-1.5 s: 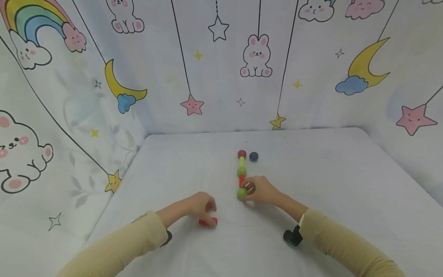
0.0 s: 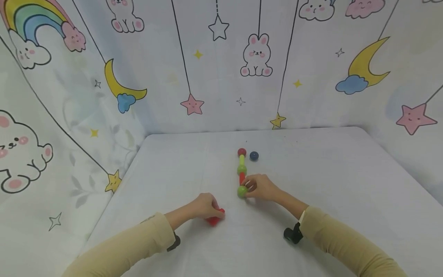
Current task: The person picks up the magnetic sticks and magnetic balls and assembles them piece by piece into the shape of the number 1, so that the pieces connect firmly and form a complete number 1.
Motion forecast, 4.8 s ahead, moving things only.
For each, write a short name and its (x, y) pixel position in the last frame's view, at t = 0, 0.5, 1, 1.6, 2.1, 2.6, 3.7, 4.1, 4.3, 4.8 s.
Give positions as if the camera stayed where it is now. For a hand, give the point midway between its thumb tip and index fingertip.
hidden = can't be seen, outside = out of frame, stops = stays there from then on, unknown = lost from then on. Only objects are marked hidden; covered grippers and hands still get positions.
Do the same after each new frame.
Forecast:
red magnetic stick: (217, 217) (226, 215) (237, 212) (244, 207) (243, 204) (244, 204) (243, 199) stops
left hand: (221, 215) (228, 213) (239, 210) (246, 206) (246, 203) (246, 203) (244, 197) stops
right hand: (244, 192) (244, 192) (244, 191) (244, 191) (245, 191) (245, 191) (252, 178) (256, 168) (257, 164) (255, 158)

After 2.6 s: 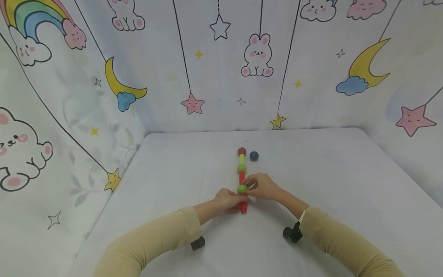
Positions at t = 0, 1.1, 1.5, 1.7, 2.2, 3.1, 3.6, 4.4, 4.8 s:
dark blue magnetic ball: (254, 156) (254, 156) (254, 156) (254, 156) (254, 156) (255, 159) (255, 165) (255, 176) (255, 184)
right hand: (245, 190) (252, 178) (256, 168) (257, 164) (255, 158) (255, 159) (256, 166) (256, 177) (256, 186)

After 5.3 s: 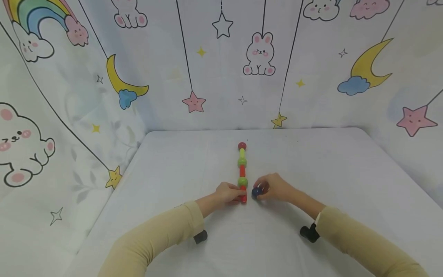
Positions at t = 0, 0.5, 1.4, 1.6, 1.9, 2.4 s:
dark blue magnetic ball: (256, 192) (254, 201) (247, 207) stops
right hand: (258, 195) (256, 204) (251, 211) stops

